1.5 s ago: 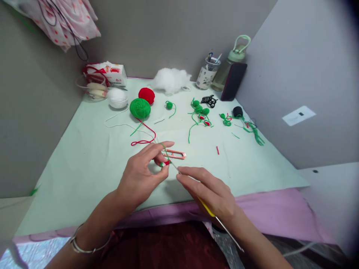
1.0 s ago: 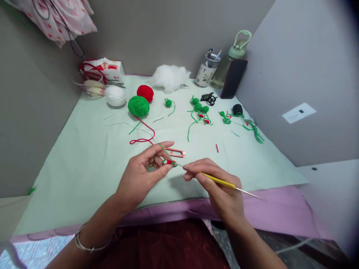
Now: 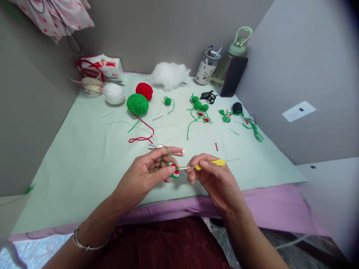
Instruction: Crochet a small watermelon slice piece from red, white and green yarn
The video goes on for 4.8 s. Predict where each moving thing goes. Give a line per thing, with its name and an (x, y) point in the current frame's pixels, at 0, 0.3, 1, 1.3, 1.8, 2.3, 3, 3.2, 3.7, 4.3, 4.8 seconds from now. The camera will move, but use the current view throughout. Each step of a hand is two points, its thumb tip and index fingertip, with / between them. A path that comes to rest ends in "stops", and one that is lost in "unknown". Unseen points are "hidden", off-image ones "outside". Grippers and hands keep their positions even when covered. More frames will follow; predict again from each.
yellow-handled crochet hook: (212, 164) (212, 162) (204, 161) (205, 159) (206, 156) (239, 194) (233, 220) (225, 215) (229, 188) (221, 164) (225, 184)
crocheted watermelon slice: (174, 172) (176, 171) (178, 184) (180, 182) (176, 182) (177, 163) (181, 163) (177, 162) (176, 161) (179, 165) (179, 165)
left hand: (177, 167)/(183, 152) (177, 168)/(182, 152) (182, 185)/(193, 168) (183, 182)/(189, 167) (178, 181)/(195, 182) (177, 163)/(177, 149) (179, 158)/(176, 143) (176, 159)/(176, 143) (175, 158)/(175, 146) (179, 161)/(179, 149) (181, 162)/(181, 154)
right hand: (198, 161)/(193, 166) (199, 158)/(194, 165) (200, 154)/(191, 172) (201, 152)/(193, 169) (201, 150)/(193, 169) (213, 179)/(201, 171) (195, 192)/(190, 179) (193, 185)/(184, 176) (201, 175)/(191, 170) (206, 160)/(195, 159) (199, 169)/(188, 165)

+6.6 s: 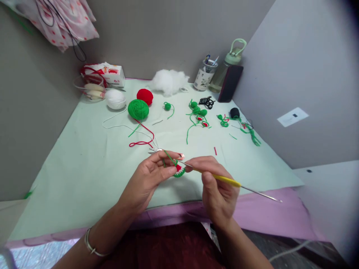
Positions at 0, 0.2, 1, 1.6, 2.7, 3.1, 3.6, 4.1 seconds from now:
yellow-handled crochet hook: (222, 179) (211, 169) (214, 168) (203, 180) (214, 171) (210, 164) (217, 157) (214, 168)
crocheted watermelon slice: (179, 170) (179, 173) (179, 169) (178, 171) (175, 172) (178, 174) (171, 176) (177, 174)
left hand: (179, 166)/(179, 158) (180, 168)/(179, 153) (181, 167)/(179, 146) (179, 160)/(175, 142) (180, 161)/(173, 140) (183, 161)/(175, 142) stops
right hand: (203, 171)/(190, 166) (196, 169)/(188, 165) (192, 165)/(185, 162) (187, 167)/(179, 162) (191, 163)/(183, 160) (192, 161)/(185, 158) (208, 155)/(201, 157) (193, 163)/(185, 160)

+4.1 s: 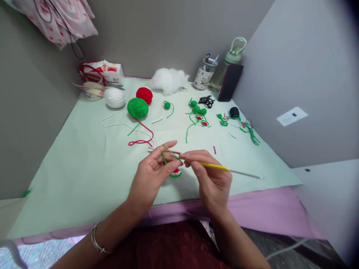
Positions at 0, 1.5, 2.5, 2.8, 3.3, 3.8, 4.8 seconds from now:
yellow-handled crochet hook: (213, 167) (211, 165) (192, 127) (190, 130) (173, 146) (185, 131) (184, 133)
crocheted watermelon slice: (176, 173) (174, 176) (168, 142) (166, 143) (164, 140) (171, 139) (171, 137)
left hand: (182, 159)/(177, 143) (185, 163)/(184, 148) (174, 142)/(173, 143) (169, 136)/(166, 139) (164, 132)/(161, 135) (175, 139)/(165, 138) (170, 134)/(167, 139)
right hand: (192, 162)/(184, 159) (193, 159)/(188, 157) (179, 130)/(179, 142) (177, 131)/(177, 131) (171, 146)/(165, 141) (172, 136)/(175, 137) (176, 135)/(174, 137)

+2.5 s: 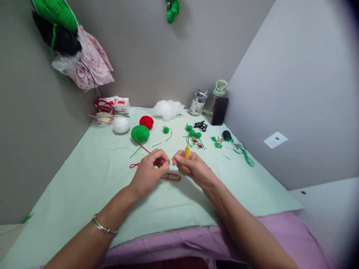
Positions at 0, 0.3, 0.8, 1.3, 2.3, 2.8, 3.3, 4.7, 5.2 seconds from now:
yellow-handled crochet hook: (187, 152) (185, 154) (171, 169) (181, 155) (180, 156) (176, 158) (173, 160) (191, 136) (177, 143)
crocheted watermelon slice: (165, 166) (164, 167) (162, 164) (168, 163) (168, 161) (167, 162) (161, 169) (155, 163) (160, 166)
left hand: (171, 165)/(169, 167) (166, 160)/(164, 163) (162, 156)/(160, 159) (171, 163)/(163, 162) (167, 159)/(165, 162) (171, 162)/(165, 164) (166, 161)/(162, 163) (157, 153)/(158, 149) (166, 161)/(157, 161)
right hand: (174, 155)/(175, 166) (173, 155)/(174, 155) (169, 169)/(163, 165) (169, 160)/(172, 160) (173, 159)/(171, 160) (167, 162)/(169, 165) (164, 169)/(168, 172) (189, 138)/(191, 132) (158, 169)/(160, 160)

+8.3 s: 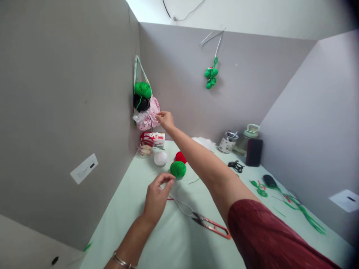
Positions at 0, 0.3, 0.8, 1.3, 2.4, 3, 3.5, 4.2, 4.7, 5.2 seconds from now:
green yarn ball: (178, 170) (178, 170) (178, 170) (178, 170) (192, 175) stops
thin metal yarn needle: hidden (162, 109) (190, 148) (234, 181) (215, 205) (213, 203) (212, 202) (212, 203) (212, 203) (209, 201)
left hand: (173, 180)/(174, 180) (152, 169)/(153, 169) (172, 174)/(170, 169) (180, 153)/(183, 157) (214, 208)/(206, 197) (209, 199)/(211, 202) (208, 204)/(212, 201) (207, 205)/(215, 197) (206, 205)/(214, 197) (204, 205)/(210, 194)
right hand: (153, 114)/(156, 113) (161, 106)/(159, 108) (190, 138)/(190, 142) (236, 185)/(233, 183) (220, 207)/(219, 209) (214, 209)/(214, 210) (215, 206)/(212, 206) (213, 207)/(213, 209) (212, 207)/(213, 209) (209, 203)/(211, 206)

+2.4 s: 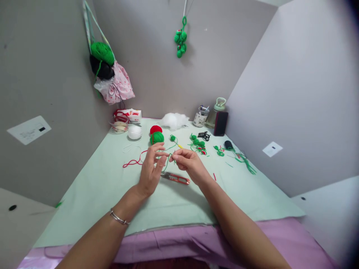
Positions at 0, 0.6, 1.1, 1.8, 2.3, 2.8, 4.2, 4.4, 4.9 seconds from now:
left hand: (165, 154)/(165, 152) (168, 153)/(172, 157) (168, 158)/(172, 156) (168, 159)/(175, 153) (167, 160)/(175, 154) (166, 161)/(173, 153) (165, 161)/(173, 155) (166, 161)/(174, 155) (164, 157)/(166, 157)

